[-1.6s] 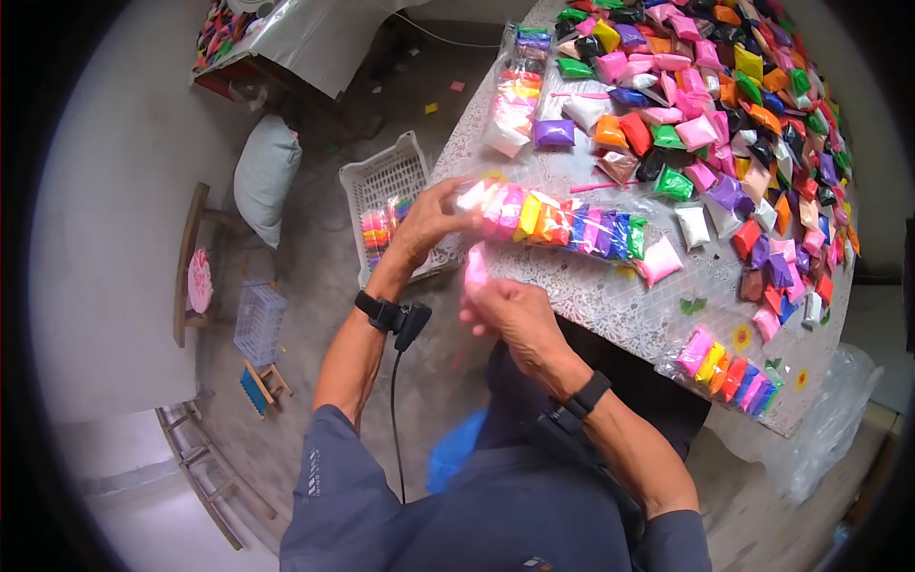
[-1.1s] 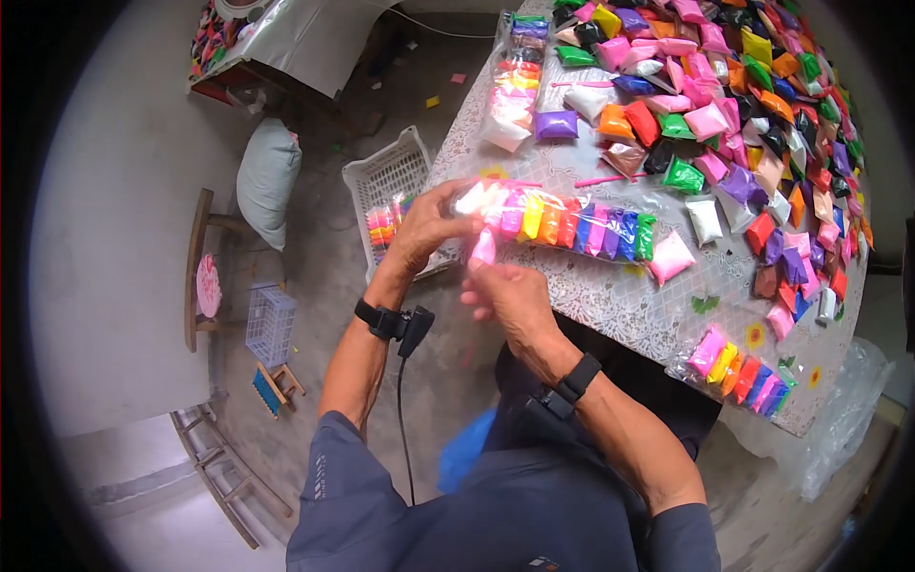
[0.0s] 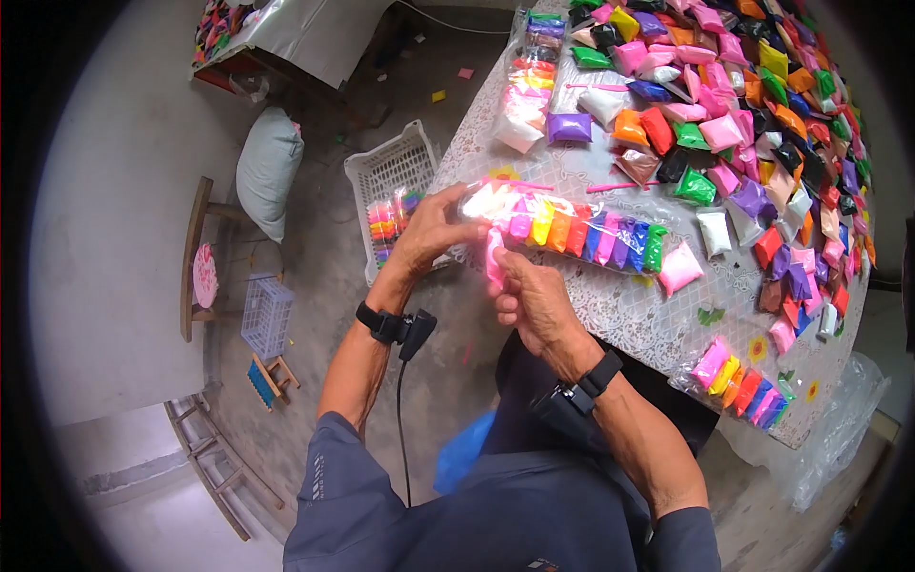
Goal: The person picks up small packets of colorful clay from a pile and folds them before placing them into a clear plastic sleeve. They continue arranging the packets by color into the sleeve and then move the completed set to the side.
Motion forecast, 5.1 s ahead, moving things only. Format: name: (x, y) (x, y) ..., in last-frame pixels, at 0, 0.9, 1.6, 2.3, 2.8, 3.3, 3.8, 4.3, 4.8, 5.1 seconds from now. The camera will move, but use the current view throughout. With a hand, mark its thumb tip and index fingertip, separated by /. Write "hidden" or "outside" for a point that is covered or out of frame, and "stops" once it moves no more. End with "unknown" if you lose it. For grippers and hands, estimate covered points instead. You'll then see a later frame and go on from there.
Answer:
light pink clay packet: (495, 259) (494, 270) (520, 337) (591, 439) (611, 463) (620, 469) (625, 469) (636, 467) (635, 464) (639, 455)
left hand: (485, 225)/(487, 193) (469, 233)/(458, 199) (527, 345)/(521, 326) (594, 441)/(597, 427) (612, 451)/(609, 448) (617, 454)/(615, 453) (624, 469)/(622, 455) (635, 467)/(634, 454) (630, 454)/(630, 451) (641, 450)/(640, 439)
right hand: (502, 246)/(497, 272) (493, 280)/(494, 301) (516, 362)/(530, 340) (588, 439)/(587, 435) (612, 465)/(609, 459) (613, 478)/(613, 472) (624, 477)/(621, 475) (633, 473)/(628, 470) (632, 469)/(632, 459) (636, 458)/(628, 456)

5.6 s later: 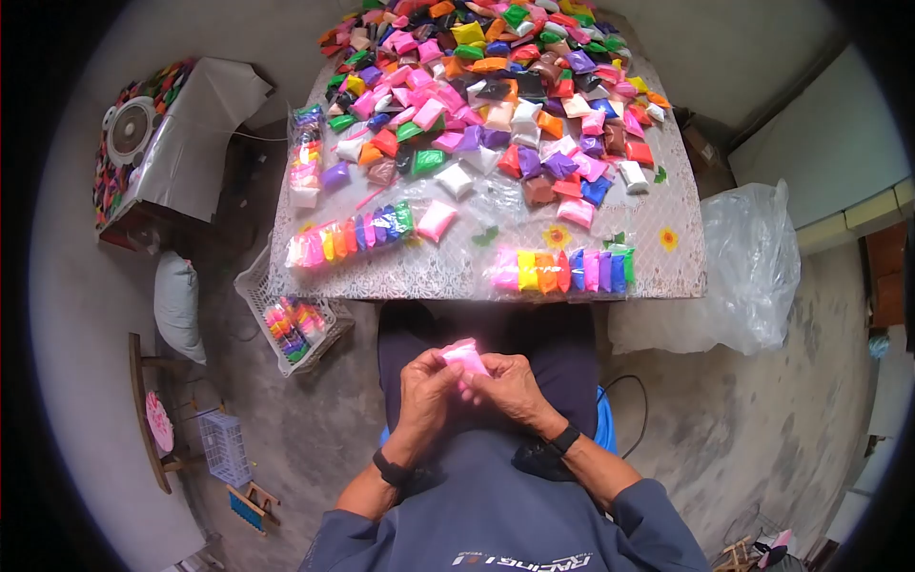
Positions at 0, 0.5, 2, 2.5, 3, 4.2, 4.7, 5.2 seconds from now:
right hand: (466, 369)/(461, 375) (471, 365)/(464, 371) (466, 358)/(456, 366) (462, 363)/(457, 370) (466, 361)/(461, 374) (472, 351)/(465, 343) (472, 354)/(475, 360) (475, 350)/(488, 363)

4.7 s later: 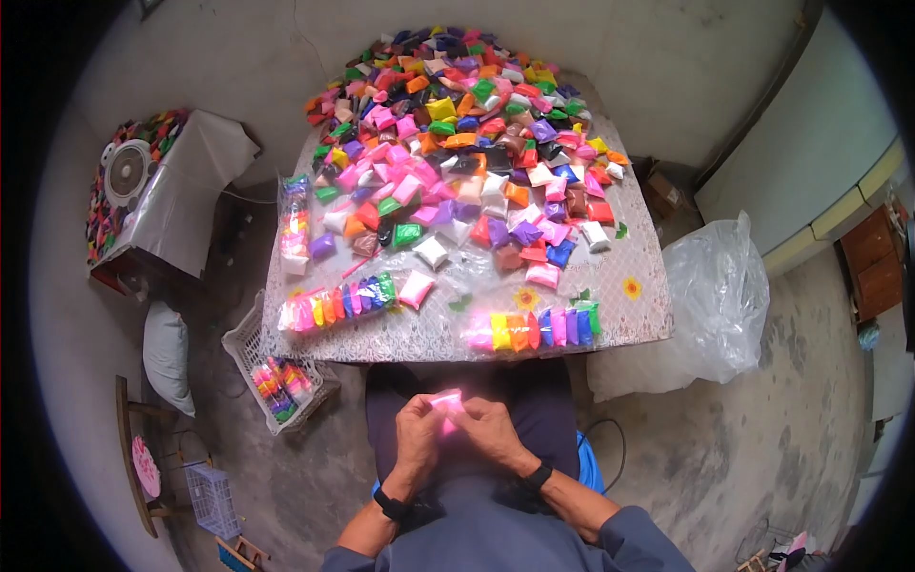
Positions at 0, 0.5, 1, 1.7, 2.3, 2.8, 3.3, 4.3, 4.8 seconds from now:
light pink clay packet: (448, 408) (453, 409) (451, 424) (446, 420) (439, 425) (438, 429) (437, 427) (434, 426) (426, 423)
left hand: (445, 400)/(446, 394) (455, 406)/(454, 402) (456, 422)/(457, 411) (444, 414)/(443, 405) (437, 416)/(438, 407) (437, 429)/(440, 419) (436, 424)/(439, 417) (432, 426)/(432, 413) (426, 423)/(427, 414)
right hand: (453, 408)/(456, 414) (456, 405)/(468, 415) (456, 422)/(458, 426) (448, 425)/(448, 431) (443, 430)/(449, 439) (441, 433)/(447, 442) (440, 430)/(449, 439) (438, 430)/(443, 442) (430, 427)/(434, 440)

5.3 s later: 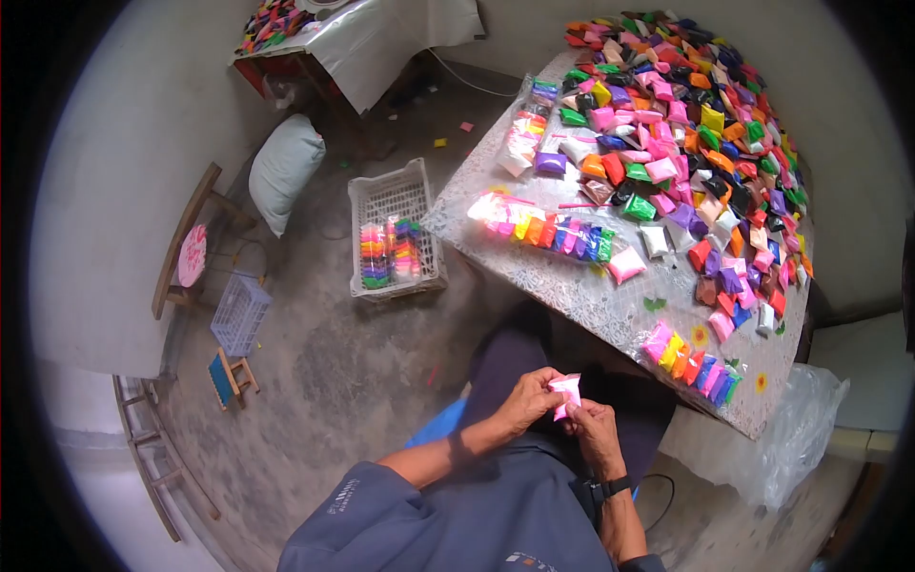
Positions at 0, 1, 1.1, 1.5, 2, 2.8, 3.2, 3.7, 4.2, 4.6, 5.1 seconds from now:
light pink clay packet: (566, 393) (582, 406) (583, 406) (584, 406) (582, 404) (590, 396) (590, 391) stops
left hand: (567, 391)/(568, 383) (578, 408)/(581, 398) (581, 406)/(584, 398) (585, 405)/(586, 402) (583, 399)/(584, 395) (592, 395)/(591, 389) (594, 389)/(591, 383) (598, 393)/(597, 381) (599, 391)/(604, 372) (589, 386)/(588, 382) (600, 392)/(604, 373)
right hand: (570, 402)/(565, 416) (590, 411)/(588, 420) (591, 410)/(589, 419) (588, 410)/(585, 418) (589, 409)/(585, 416) (596, 405)/(586, 409) stops

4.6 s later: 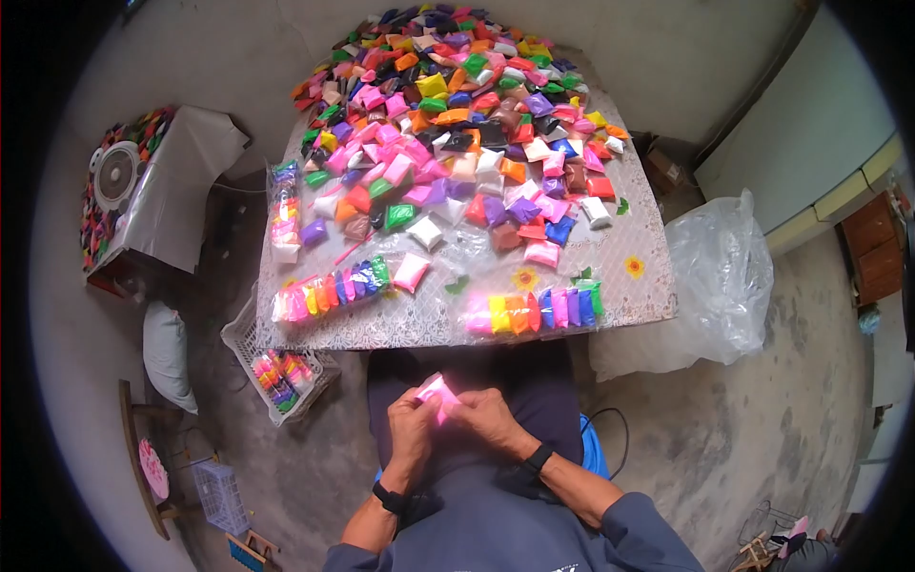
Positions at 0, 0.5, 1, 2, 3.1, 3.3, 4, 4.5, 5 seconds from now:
light pink clay packet: (439, 395) (440, 392) (434, 391) (386, 386) (290, 329) (285, 327) (373, 386) (381, 383) (381, 381)
left hand: (437, 394)/(435, 391) (442, 394)/(440, 375) (435, 389)/(434, 372) (386, 385)/(383, 382) (289, 327)/(285, 319) (283, 324)/(281, 317) (370, 384)/(369, 377) (381, 380)/(377, 374) (383, 378)/(375, 375)
right hand: (447, 401)/(446, 411) (448, 401)/(448, 411) (440, 403)/(441, 411) (481, 269)/(490, 257) (366, 284)/(360, 241) (366, 284)/(366, 245) (373, 312)/(363, 278) (365, 309)/(357, 278) (352, 319)/(336, 289)

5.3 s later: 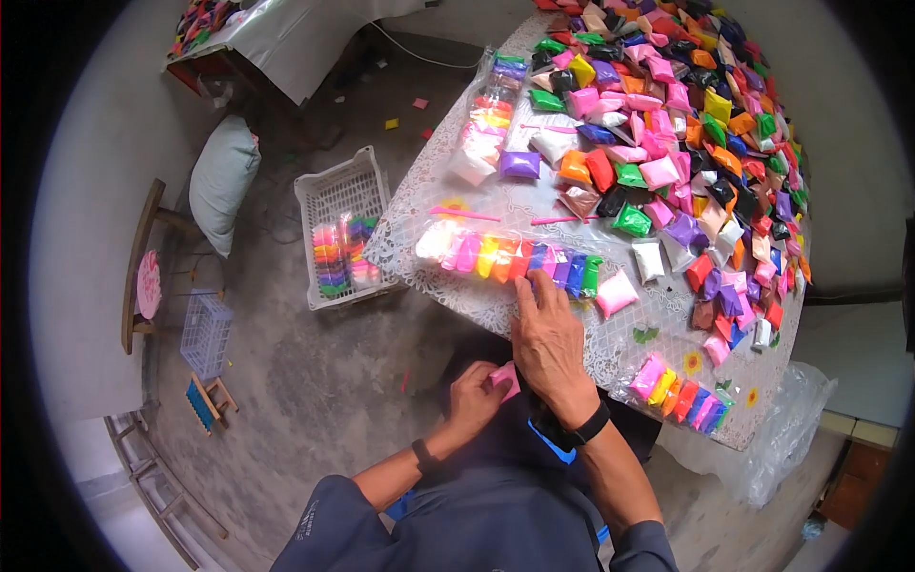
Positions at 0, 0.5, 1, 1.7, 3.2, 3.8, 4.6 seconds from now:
light pink clay packet: (505, 379) (505, 381) (502, 384) (499, 388) hidden (480, 368) (448, 322)
left hand: (509, 378)/(499, 366) (507, 378)/(499, 366) (509, 377)/(499, 366) (508, 373)/(498, 366) (503, 377)/(503, 360) (476, 365)/(479, 350) (435, 314)/(443, 296)
right hand: (520, 317)/(524, 274) (504, 312)/(504, 270) (478, 310)/(476, 269) (455, 311)/(447, 268) (441, 305)/(440, 278) (527, 373)/(543, 343) (458, 325)/(458, 329)

